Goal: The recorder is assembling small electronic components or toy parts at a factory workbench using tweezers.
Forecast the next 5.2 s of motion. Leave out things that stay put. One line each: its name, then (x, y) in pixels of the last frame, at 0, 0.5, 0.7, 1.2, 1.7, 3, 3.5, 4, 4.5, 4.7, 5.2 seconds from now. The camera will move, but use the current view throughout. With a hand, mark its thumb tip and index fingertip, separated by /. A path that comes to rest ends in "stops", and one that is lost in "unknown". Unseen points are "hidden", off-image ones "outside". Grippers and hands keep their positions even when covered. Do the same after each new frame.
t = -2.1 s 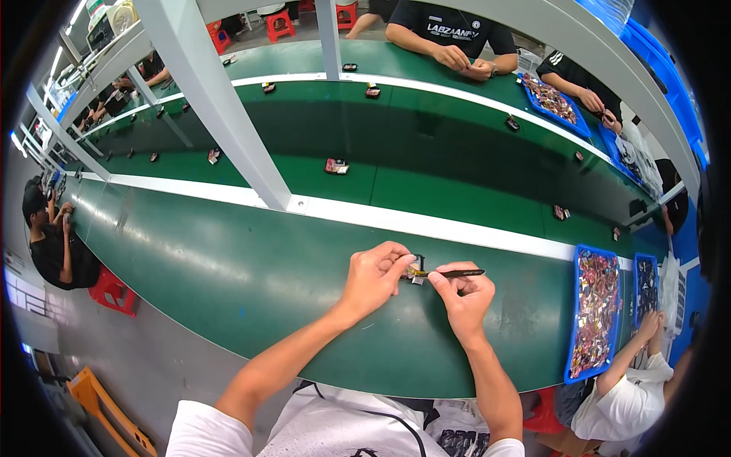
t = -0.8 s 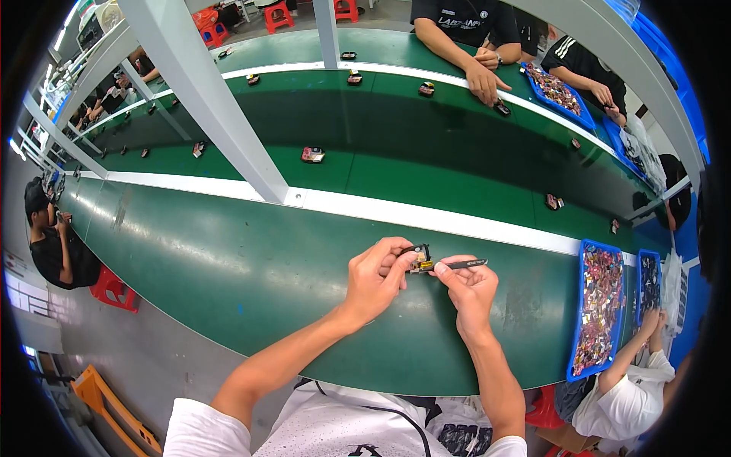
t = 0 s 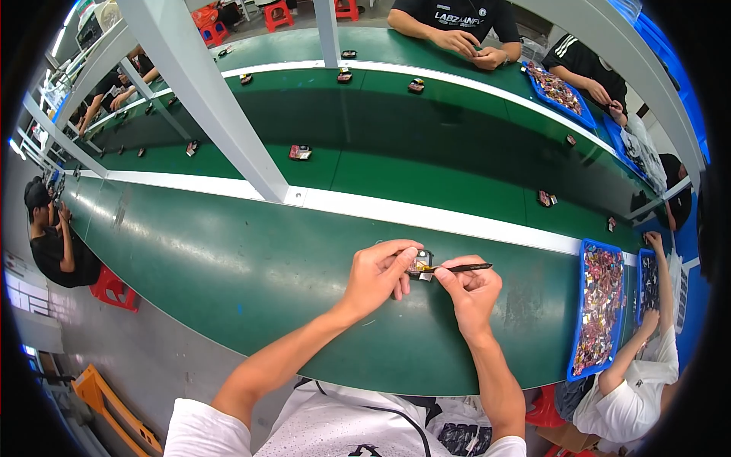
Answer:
black tweezers: (459, 268) (462, 274) (461, 276) (461, 272) (461, 273) (455, 281) (456, 281) (459, 280) (461, 284) (462, 288) (461, 294)
small black electronic module: (420, 264) (422, 265) (422, 266) (423, 270) (424, 268) (420, 263) (421, 267) (422, 268) (423, 274) (422, 277) (421, 285)
left hand: (411, 252)/(419, 248) (412, 252)/(421, 251) (412, 252)/(422, 251) (412, 256)/(423, 254) (413, 255)/(423, 252) (409, 252)/(417, 247) (411, 255)/(420, 251) (411, 254)/(422, 252) (412, 259)/(424, 258) (412, 260)/(424, 259) (413, 267)/(424, 267)
right hand: (439, 270)/(445, 264) (438, 272)/(444, 270) (437, 272)/(444, 271) (437, 274)/(442, 271) (436, 273)/(443, 270) (434, 278)/(441, 272) (433, 278)/(440, 273) (435, 278)/(442, 274) (435, 284)/(442, 280) (435, 285)/(442, 284) (433, 291)/(437, 293)

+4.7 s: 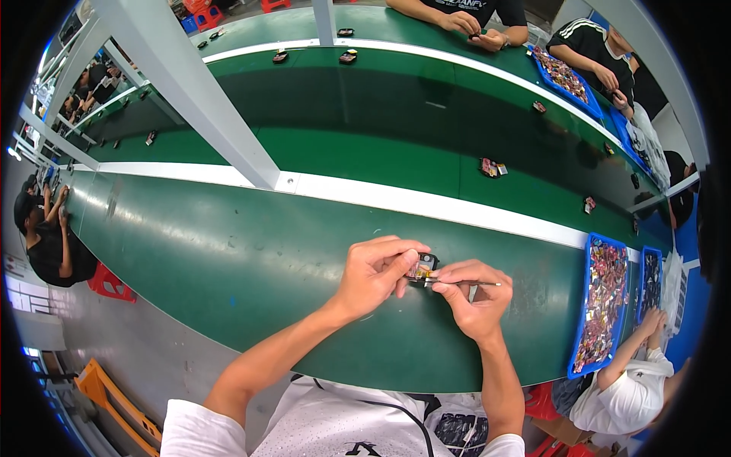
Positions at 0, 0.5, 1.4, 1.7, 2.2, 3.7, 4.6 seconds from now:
black tweezers: (466, 283) (464, 291) (459, 287) (440, 286) (434, 271) (437, 258) (459, 252)
small black electronic module: (423, 268) (421, 274) (419, 265) (419, 269) (421, 266) (298, 129) (298, 129)
small black electronic module: (492, 168) (492, 168) (492, 168) (492, 168) (492, 168) (414, 151) (429, 249)
left hand: (412, 252)/(425, 250) (413, 259)/(425, 259) (408, 246)/(419, 247) (400, 254)/(408, 252) (397, 252)/(400, 244) (401, 145)/(386, 143) (392, 228)/(392, 225)
right hand: (437, 280)/(444, 279) (435, 286)/(439, 289) (432, 280)/(437, 282) (420, 281)/(423, 279) (417, 275)/(421, 271) (423, 255)/(433, 248) (435, 253)/(443, 252)

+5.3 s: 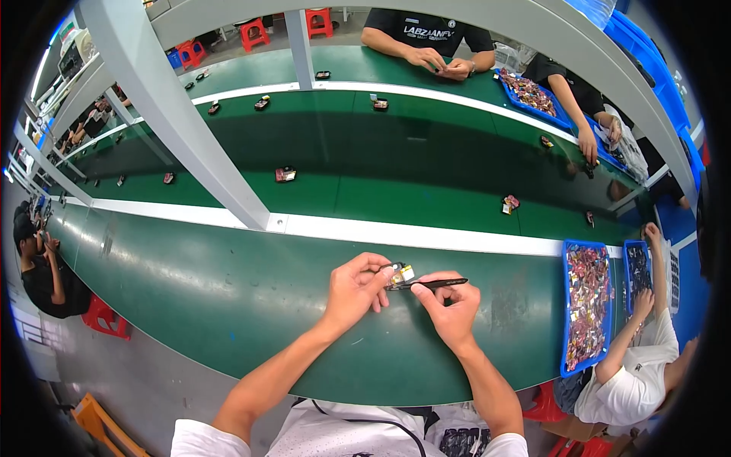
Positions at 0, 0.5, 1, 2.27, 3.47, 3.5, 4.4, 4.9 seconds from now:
black tweezers: (435, 283) (435, 283) (439, 280) (438, 291) (434, 295) (435, 295) (432, 289) (416, 291)
small black electronic module: (399, 275) (399, 275) (403, 277) (405, 281) (405, 284) (405, 285) (380, 222) (314, 181)
left hand: (389, 271)/(390, 266) (390, 272)/(390, 266) (392, 275)/(394, 267) (394, 274)/(401, 271) (395, 277)/(401, 272) (395, 277)/(401, 273) (365, 215)/(364, 213) (418, 180)/(425, 170)

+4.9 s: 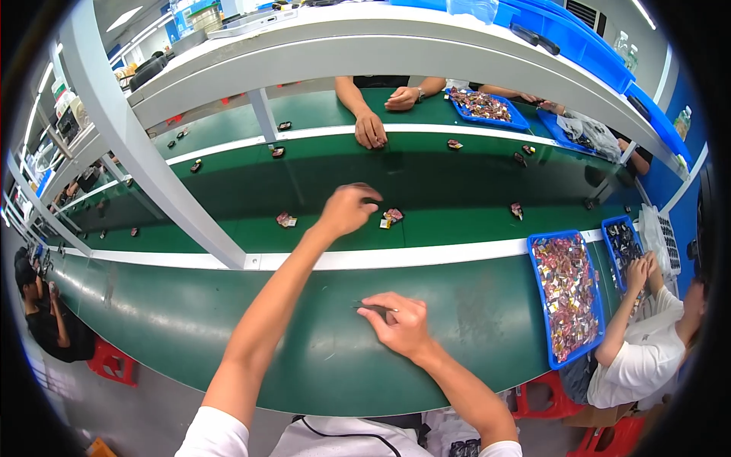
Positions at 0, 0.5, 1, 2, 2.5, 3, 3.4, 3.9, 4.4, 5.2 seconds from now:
black tweezers: (373, 307) (374, 307) (374, 307) (391, 299) (390, 301) (392, 299) stops
small black electronic module: (392, 217) (375, 221) (359, 235) (340, 297) (341, 299) (343, 302) (344, 301) (344, 301) (341, 297) (338, 296)
left hand: (370, 208)/(375, 199) (376, 216)/(376, 210) (364, 229)/(361, 228) (352, 296)/(348, 296) (356, 299)/(351, 300) (358, 301)/(354, 301) (356, 295)/(364, 299) (354, 292)/(365, 300) (354, 293)/(363, 295) (355, 294)/(363, 293)

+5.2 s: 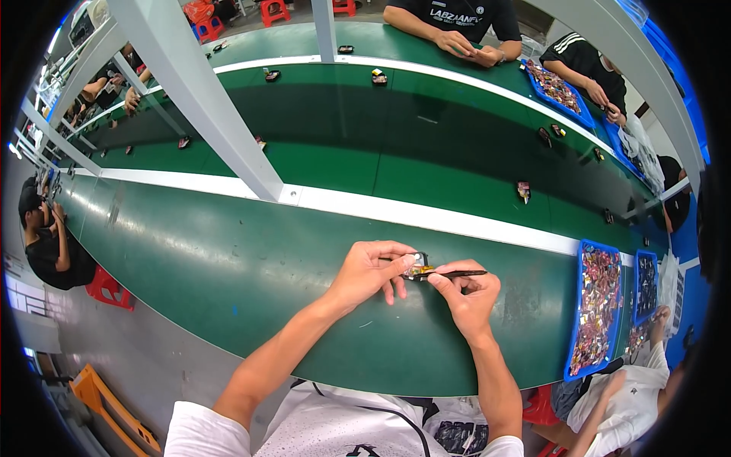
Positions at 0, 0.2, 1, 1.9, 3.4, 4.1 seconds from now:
black tweezers: (455, 273) (454, 272) (450, 278) (450, 282) (453, 290) (447, 288)
right hand: (432, 276)/(438, 270) (433, 275)/(439, 267) (427, 278)/(434, 270) (426, 281)/(432, 275) (432, 282)/(434, 284) (429, 281)/(432, 283)

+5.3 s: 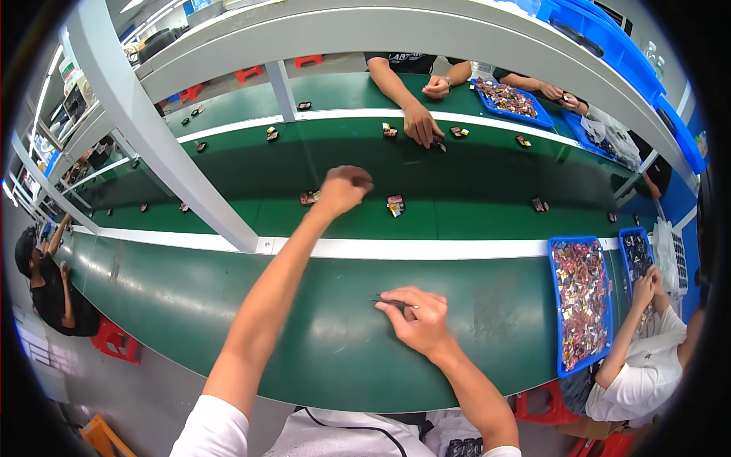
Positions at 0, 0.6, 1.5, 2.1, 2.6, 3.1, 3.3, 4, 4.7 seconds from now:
black tweezers: (393, 303) (393, 302) (415, 292) (415, 292) (418, 289) (418, 300) stops
small black electronic module: (395, 206) (379, 218) (351, 289) (353, 288) (355, 289) (353, 289) (352, 289) (350, 287) (347, 284)
left hand: (363, 185)/(362, 179) (379, 209)/(375, 210) (371, 288)/(372, 282) stops
right hand: (382, 301)/(388, 298) (383, 302)/(390, 298) (395, 296)/(401, 292) (395, 297)/(399, 293) (397, 295)/(401, 291) (395, 303)/(400, 299) stops

